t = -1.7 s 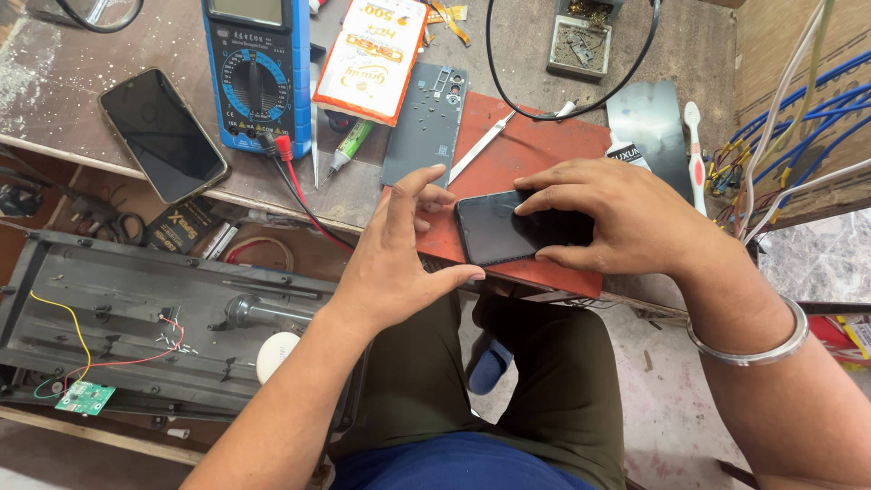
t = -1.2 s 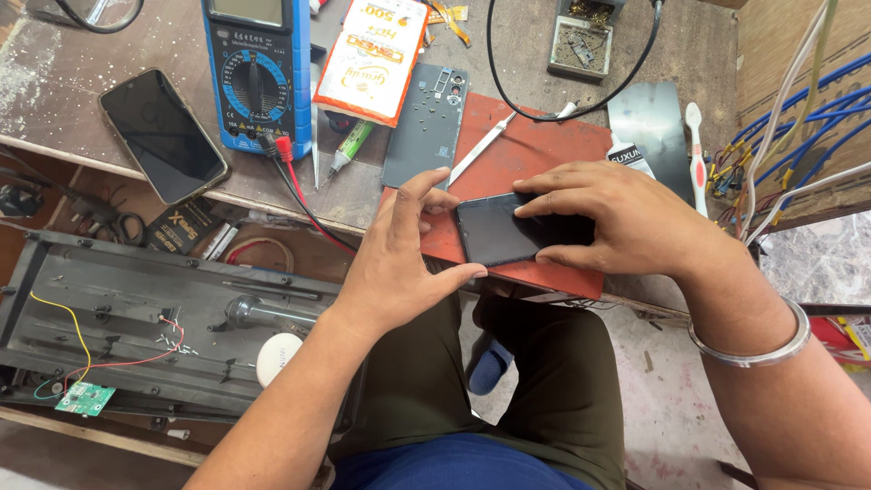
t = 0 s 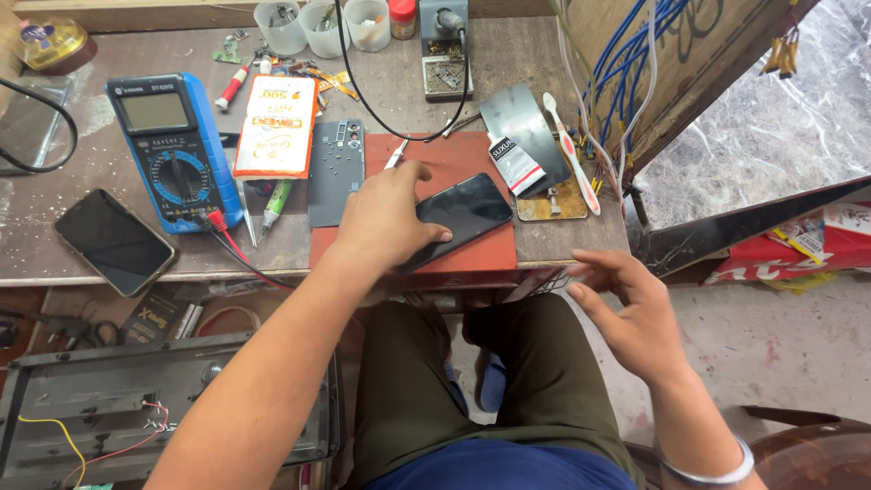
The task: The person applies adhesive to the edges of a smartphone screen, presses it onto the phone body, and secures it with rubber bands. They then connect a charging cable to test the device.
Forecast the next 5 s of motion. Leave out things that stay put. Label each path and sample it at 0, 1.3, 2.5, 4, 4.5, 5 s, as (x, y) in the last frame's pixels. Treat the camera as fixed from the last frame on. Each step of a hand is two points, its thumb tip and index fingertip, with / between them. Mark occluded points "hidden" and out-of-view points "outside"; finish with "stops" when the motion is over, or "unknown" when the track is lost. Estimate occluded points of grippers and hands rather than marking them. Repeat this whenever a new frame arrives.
black smartphone under repair: (452, 220) (431, 209) (430, 222) (464, 210) (460, 259) (453, 258)
left hand: (448, 238)/(422, 174) (424, 207)/(407, 173) (433, 221)/(414, 177) (410, 220)/(443, 212) (462, 233)/(483, 232) (447, 229)/(473, 225)
right hand: (574, 289)/(580, 253) (473, 244)/(506, 192) (471, 237)/(466, 211) (514, 184)/(550, 118) (466, 216)/(453, 160) (463, 218)/(462, 186)

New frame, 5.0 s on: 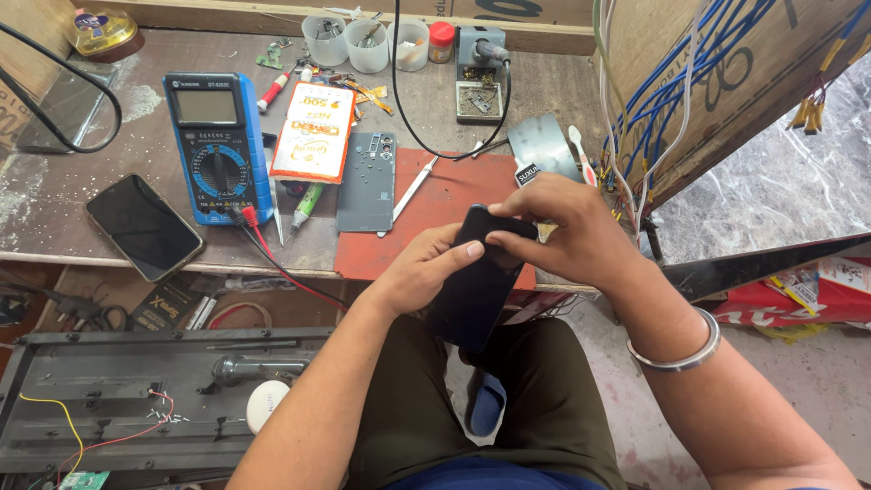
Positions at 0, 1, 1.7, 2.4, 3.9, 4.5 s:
black smartphone under repair: (480, 278) (471, 255) (451, 230) (445, 225) (491, 264) (483, 250)
left hand: (477, 249)/(500, 247) (458, 224)/(474, 206) (427, 201)/(438, 179) (418, 194)/(432, 180) (481, 257)/(497, 244) (473, 246)/(491, 231)
right hand: (496, 239)/(498, 209) (497, 247)/(507, 208) (532, 300)/(522, 300) (531, 286)/(508, 263) (509, 221)/(519, 201) (515, 210)/(546, 193)

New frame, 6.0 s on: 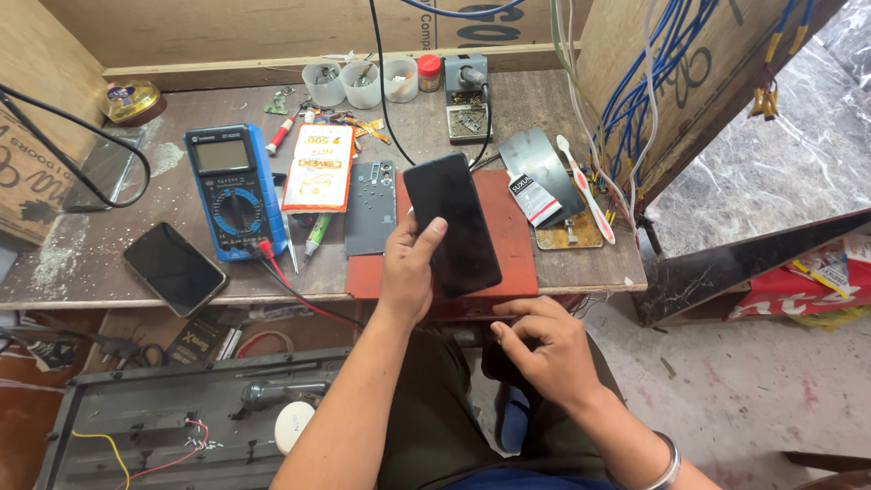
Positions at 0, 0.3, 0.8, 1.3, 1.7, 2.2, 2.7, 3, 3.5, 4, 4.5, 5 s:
black smartphone under repair: (452, 226) (450, 222) (443, 216) (444, 222) hidden hidden hidden hidden hidden (536, 336) (416, 329) (465, 244)
bunch of red and yellow rubber bands: hidden hidden hidden hidden hidden hidden hidden hidden outside (672, 317) (483, 226) (497, 225)
left hand: (442, 224)/(450, 202) (439, 219)/(444, 198) (433, 206)/(438, 185) (440, 220)/(443, 193) (468, 219)/(475, 198) (696, 363)/(700, 373) (751, 372)/(775, 385) (759, 369)/(777, 383) (739, 361)/(737, 368) (517, 321)/(511, 285) (396, 328)/(404, 301) (451, 241)/(460, 217)
right hand: (499, 323)/(508, 327) (488, 303)/(497, 260) (625, 425)/(637, 432) (729, 480)/(722, 470) (763, 441)/(761, 440) (850, 299)/(846, 288) (806, 270)/(815, 271) (823, 261)/(832, 259) outside (676, 335)/(652, 324) (500, 238)/(498, 227) (511, 229)/(509, 219)

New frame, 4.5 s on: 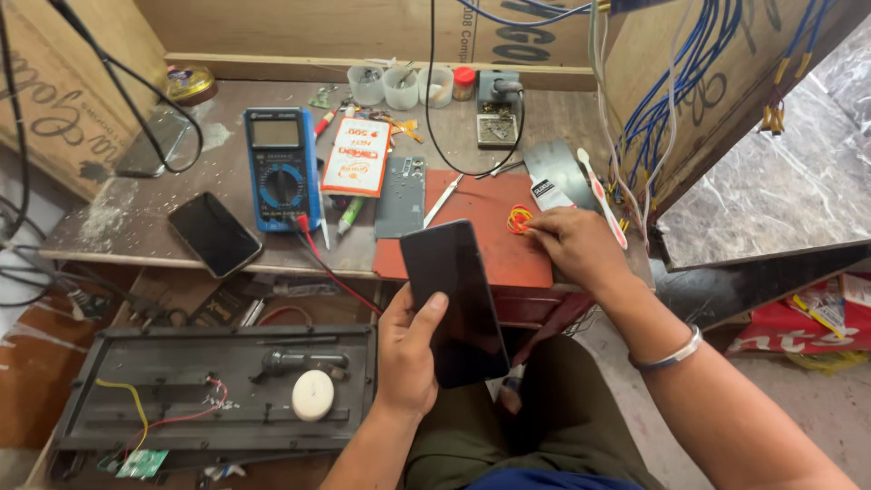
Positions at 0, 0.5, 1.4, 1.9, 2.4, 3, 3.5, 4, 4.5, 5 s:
black smartphone under repair: (455, 302) (500, 234) (477, 218) (486, 215) (489, 205) (489, 209) (488, 215) (472, 224) (469, 226) (450, 209)
red rubber band: hidden hidden (518, 206) (562, 159) (505, 203) (500, 207) (495, 214) (476, 224) (473, 229) (453, 197)
left hand: (436, 299)/(445, 277) (489, 230)/(496, 211) (464, 206)/(477, 188) (477, 210)/(485, 193) (484, 205)/(491, 186) (477, 204)/(488, 189) (476, 206)/(488, 180) (453, 216)/(467, 196) (451, 218)/(468, 204) (453, 213)/(448, 180)
right hand: (529, 235)/(528, 225) (540, 228)/(538, 219) (563, 205)/(564, 210) (542, 188)/(556, 135) (499, 271)/(500, 219) (524, 212)/(518, 191) (539, 194)/(554, 184) (519, 208)/(513, 205) (542, 203)/(523, 177) (528, 239)/(518, 222)

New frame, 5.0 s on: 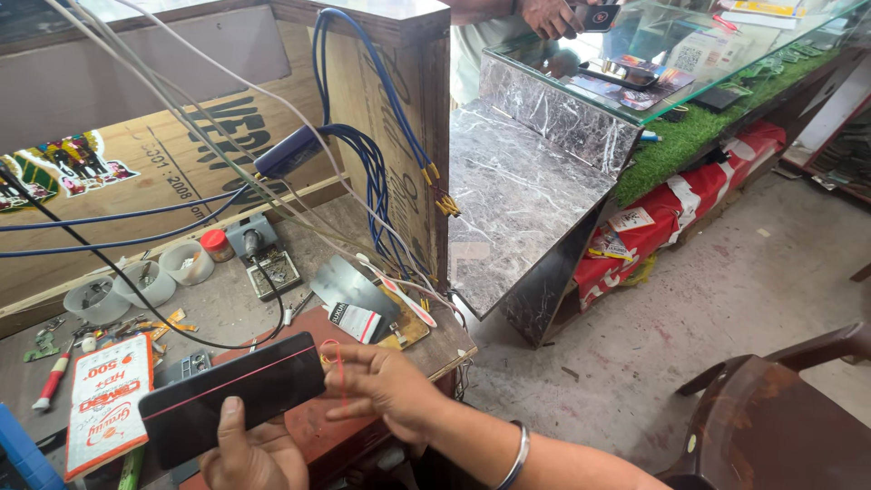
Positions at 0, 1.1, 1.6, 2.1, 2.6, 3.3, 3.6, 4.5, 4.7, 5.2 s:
black smartphone under repair: (234, 397) (275, 409) (251, 410) (242, 402) (248, 401) (255, 402) (264, 403) (268, 420) (293, 427) (292, 389)
red rubber band: (231, 382) (278, 403) (262, 400) (250, 393) (259, 391) (269, 390) (278, 394) (287, 415) (310, 426) hidden
red rubber band: (336, 370) (247, 416) (238, 427) (229, 418) (235, 413) (242, 412) (250, 412) (257, 416) hidden hidden
left hand: (237, 402)/(219, 366) (275, 408)/(258, 381) (238, 407)/(228, 387) (229, 401)/(217, 372) (243, 408)/(231, 362) (251, 402)/(244, 350) (260, 408)/(252, 348) (264, 412)/(280, 367) (279, 407)/(295, 373) (287, 426)/(289, 373)
right hand: (334, 375)/(322, 356) (312, 448)/(301, 392) (321, 371)/(319, 356) (331, 388)/(335, 377) (333, 366)/(335, 361) (318, 353)/(328, 349) (294, 353)/(302, 347) (334, 276)/(288, 295) (310, 344)/(287, 353) (369, 304)/(312, 317)

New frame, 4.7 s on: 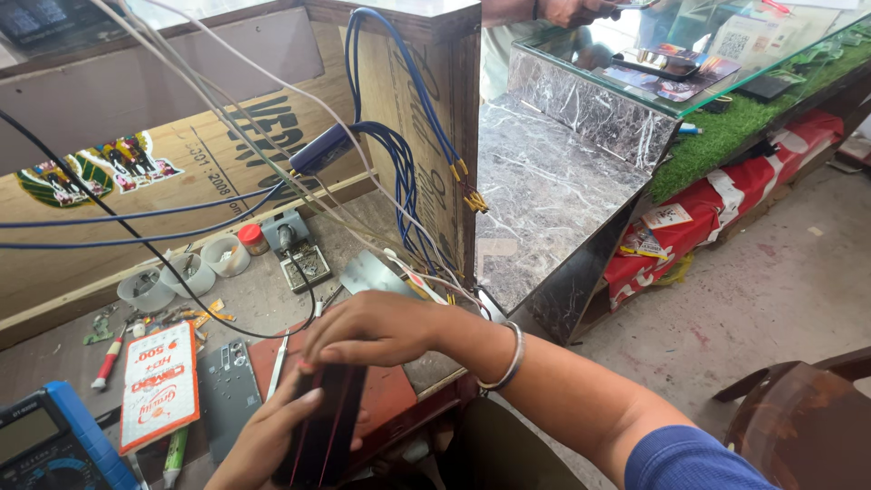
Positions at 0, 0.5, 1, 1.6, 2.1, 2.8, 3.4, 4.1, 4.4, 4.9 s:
black smartphone under repair: (324, 415) (323, 378) (319, 372) (323, 368) (288, 385) (302, 380) (297, 381) (305, 383) (297, 383) (335, 410)
red rubber band: (340, 415) hidden hidden (343, 375) (302, 376) (317, 371) (312, 372) (319, 376) (309, 377) (350, 416)
red rubber band: hidden hidden hidden (315, 364) (275, 393) (290, 385) (284, 387) (290, 388) (280, 390) (322, 408)
red rubber band: hidden (359, 322) (326, 353) (309, 417) (313, 422) (328, 415) (323, 414) (329, 425) (321, 431) (330, 468)
yellow rubber band: hidden hidden hidden hidden hidden (340, 343) (325, 343) (339, 346) (361, 346) (327, 374)
left hand: (311, 395)/(326, 363) (319, 413)/(321, 363) (317, 399)/(312, 356) (192, 434)/(266, 387) (261, 402)/(292, 351) (307, 394)/(304, 347) (298, 395)/(304, 351) (296, 397)/(313, 350) (283, 400)/(307, 361) (329, 430)/(348, 374)
right hand: (341, 336)/(319, 344) (397, 299)/(343, 310) (349, 340)/(343, 303) (345, 327)/(338, 287) (364, 338)/(364, 329) (345, 337)/(350, 338) (339, 345)/(340, 345) (350, 346)/(356, 351) (387, 319)/(367, 336) (390, 340)/(369, 348)

